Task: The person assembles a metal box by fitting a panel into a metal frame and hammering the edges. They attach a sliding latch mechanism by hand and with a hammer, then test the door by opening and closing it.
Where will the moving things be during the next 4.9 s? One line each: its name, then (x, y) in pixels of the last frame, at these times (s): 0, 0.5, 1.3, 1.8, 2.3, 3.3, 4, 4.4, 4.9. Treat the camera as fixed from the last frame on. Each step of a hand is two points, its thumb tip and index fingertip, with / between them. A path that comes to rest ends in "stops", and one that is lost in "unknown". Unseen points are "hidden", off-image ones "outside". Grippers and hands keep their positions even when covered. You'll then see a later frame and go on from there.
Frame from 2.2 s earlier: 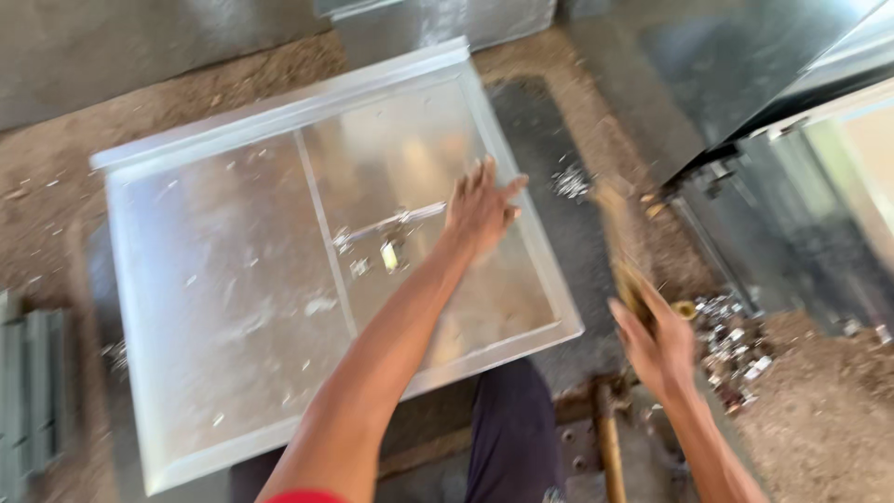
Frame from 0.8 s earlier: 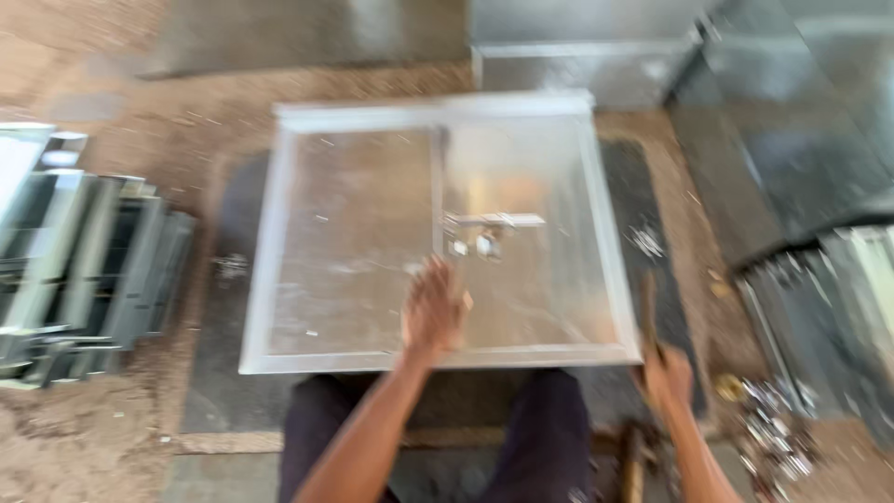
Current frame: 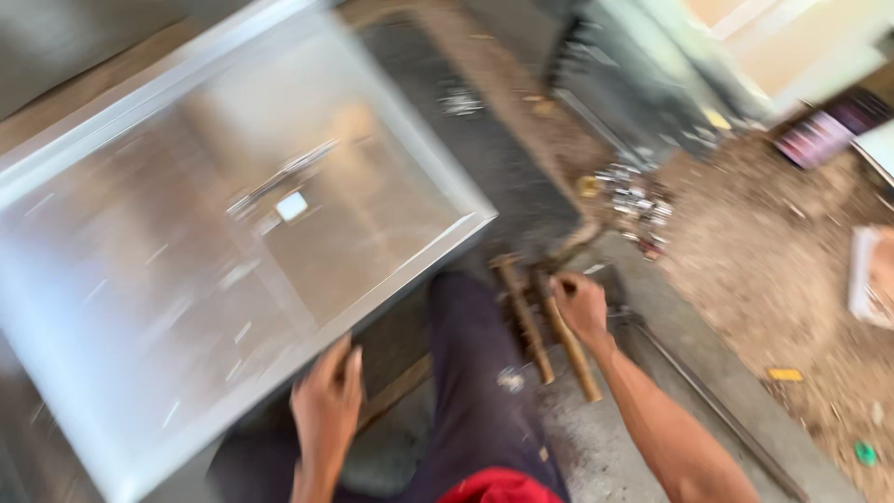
metal door panel with sliding latch: (328, 175) (328, 175) (328, 175) (328, 175) (328, 175) (328, 175) (328, 175) (328, 175) (295, 169)
thin red marking pen: hidden hidden (595, 210) (340, 183) (354, 201) (267, 193) (284, 205) (280, 212) (315, 151)
small metal latch keeper: hidden hidden (268, 294) (191, 261) (204, 231) (221, 218) (220, 217) (218, 220) (167, 263)
left hand: (362, 354)/(351, 343) (506, 288)/(500, 287) (280, 295)/(276, 294) (199, 271)/(191, 259) (210, 235)/(202, 229) (235, 238)/(214, 210) (233, 238)/(214, 210) (231, 236)/(212, 211) (170, 264)/(167, 251)
right hand: (554, 274)/(559, 269) (614, 222)/(621, 209) (569, 199)/(569, 190) (284, 210)/(302, 172) (275, 209)/(270, 192) (209, 204)/(202, 196) (229, 213)/(223, 208) (229, 223)/(218, 216) (291, 175)/(266, 168)

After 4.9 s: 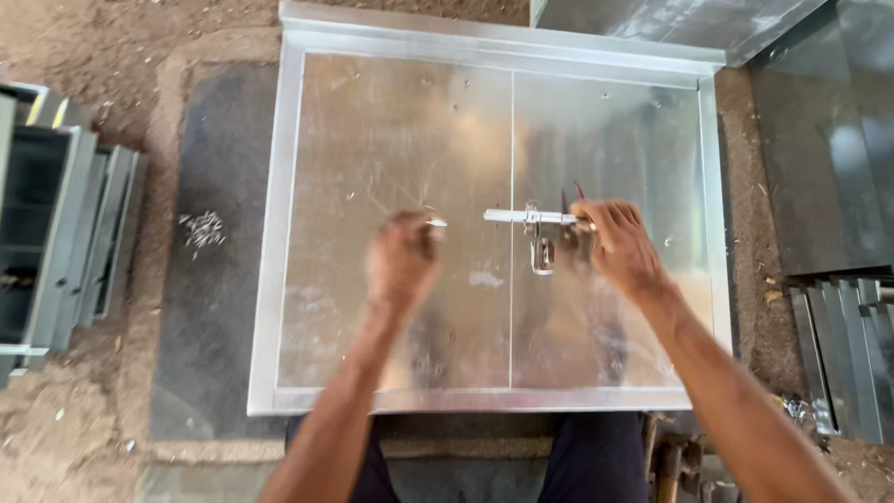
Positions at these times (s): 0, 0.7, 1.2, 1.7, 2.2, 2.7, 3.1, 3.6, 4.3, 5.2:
metal door panel with sliding latch: (609, 235) (426, 233) (446, 239) (282, 251) outside outside stops
plain metal door panel: (400, 224) (400, 224) (339, 112) (168, 231) outside outside stops
sheet-metal box with framed opening: (500, 224) (500, 224) (500, 224) (500, 224) (500, 224) (500, 224) (516, 233) (512, 239) (484, 252) (484, 252)
long-handled iron punch pliers: outside outside outside outside outside outside outside outside outside (541, 289)
thin red marking pen: (580, 196) (546, 265) (487, 315) (420, 372) (344, 436) outside outside outside hidden hidden
left hand: (437, 228)/(443, 214) (347, 262)/(326, 219) (377, 266)/(343, 249) (104, 462)/outside outside (367, 447)/(343, 424) (519, 403)/(515, 333) (465, 399)/(448, 365) outside (518, 312)/(487, 306)
right hand: (588, 228)/(577, 209) (574, 257)/(559, 264) (518, 270)/(524, 263) (443, 299)/(439, 244) (360, 461)/(345, 457) outside outside outside outside (433, 423)/(449, 414)

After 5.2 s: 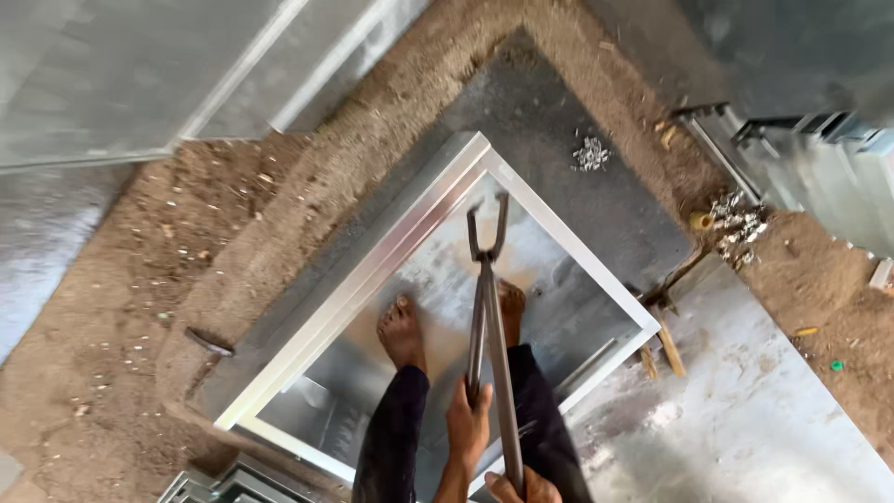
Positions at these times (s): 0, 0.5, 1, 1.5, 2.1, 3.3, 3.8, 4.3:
long-handled iron punch pliers: (489, 342) (487, 316) (486, 305) (490, 296) (535, 333) (361, 358) (359, 355) (351, 351)
left hand: (489, 382)/(470, 369) (475, 343)/(493, 346) (505, 360)/(489, 339) (482, 364)/(472, 339) (495, 347)/(492, 344) (413, 364)/(431, 302) (408, 337)/(420, 326) (393, 337)/(401, 311)
right hand: (500, 481)/(503, 462) (487, 428)/(493, 431) (476, 421)/(501, 387) (489, 300)/(495, 286) (494, 394)/(495, 385) (488, 339)/(491, 326) (501, 343)/(484, 316) (495, 307)/(482, 302)

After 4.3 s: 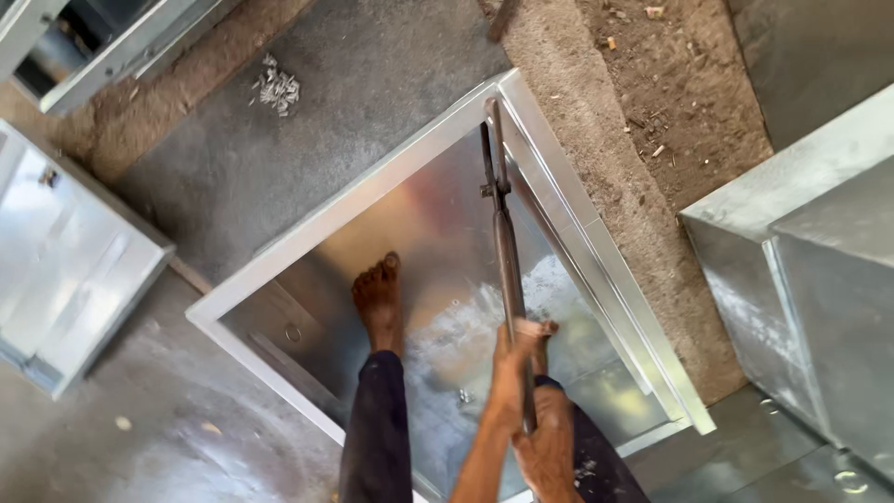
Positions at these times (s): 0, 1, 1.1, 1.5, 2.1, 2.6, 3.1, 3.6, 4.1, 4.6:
long-handled iron punch pliers: (508, 265) (381, 347) (382, 339) (375, 309) (375, 316) (427, 366) (439, 396) (409, 400) (448, 393) (419, 364)
left hand: (523, 325)/(538, 327) (427, 350)/(447, 324) (426, 355)/(452, 323) (455, 321)/(448, 311) (432, 333)/(443, 316) (421, 380)/(424, 366) (450, 372)/(446, 335) (409, 398)/(387, 357) (452, 365)/(450, 363) (437, 365)/(418, 341)
right hand: (518, 420)/(525, 408) (514, 408)/(511, 402) (528, 400)/(526, 394) (476, 319)/(457, 264) (483, 336)/(474, 283) (531, 371)/(510, 334) (446, 333)/(430, 314) (408, 311)/(386, 313) (407, 338)/(381, 350) (412, 283)/(385, 272)

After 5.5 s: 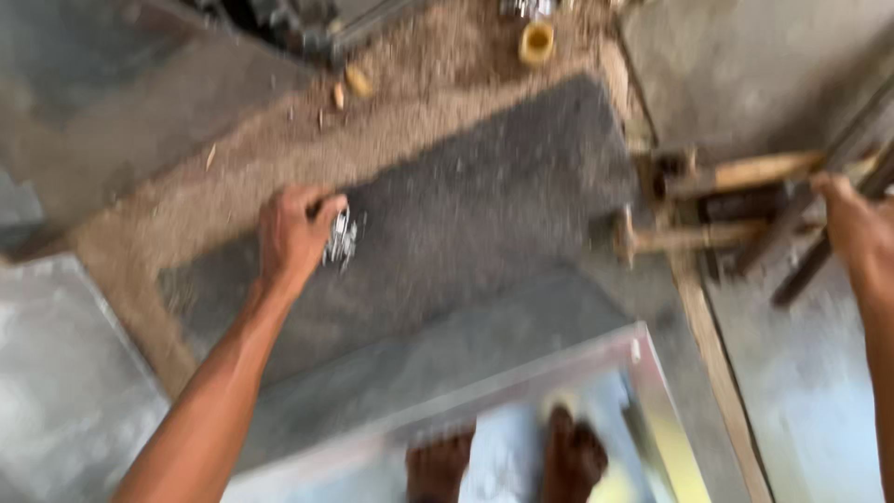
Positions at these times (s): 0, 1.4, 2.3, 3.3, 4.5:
long-handled iron punch pliers: (845, 182) outside stops
dark steel block with holes: (733, 231) (733, 231) hidden outside (591, 333)
left hand: (336, 202)/(327, 196) (614, 332)/(644, 305) (639, 342)/(650, 329) (606, 316)/(634, 314) (578, 292)/(591, 290)
right hand: (813, 185)/(841, 192) (593, 277)/(581, 280) (615, 392)/(606, 374) outside/(890, 385) (599, 330)/(579, 308)

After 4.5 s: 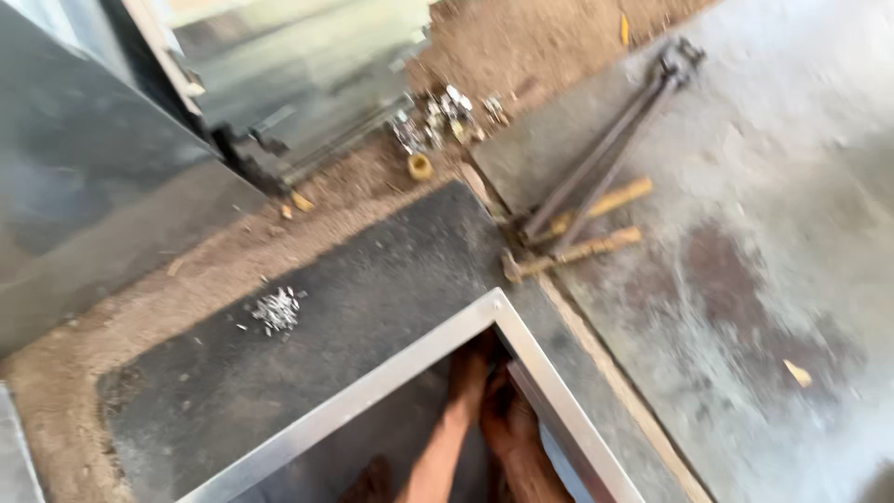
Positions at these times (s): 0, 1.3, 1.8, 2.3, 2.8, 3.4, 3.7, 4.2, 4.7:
small wooden-handled hammer: (573, 254) (612, 330) (762, 294) (591, 308) (594, 339) (571, 309) (580, 327) (567, 250) (383, 289)
dark steel block with holes: (499, 366) (495, 341) (495, 335) (495, 333) (495, 330) (492, 326) (494, 327) (491, 330) (388, 423)
left hand: (483, 338)/(495, 338) (461, 322)/(464, 301) (462, 316)/(464, 296) (462, 310)/(464, 294) (464, 311)/(468, 302) (465, 307)/(461, 296) (471, 314)/(471, 303) (513, 332)/(490, 305) (418, 444)/(347, 405)
right hand: (514, 377)/(495, 362) (688, 402)/(674, 412) (732, 370)/(702, 371) (658, 361)/(681, 379) (669, 382)/(690, 406) (656, 350)/(673, 363) (637, 340)/(643, 359) (598, 272)/(581, 253) (329, 279)/(321, 274)

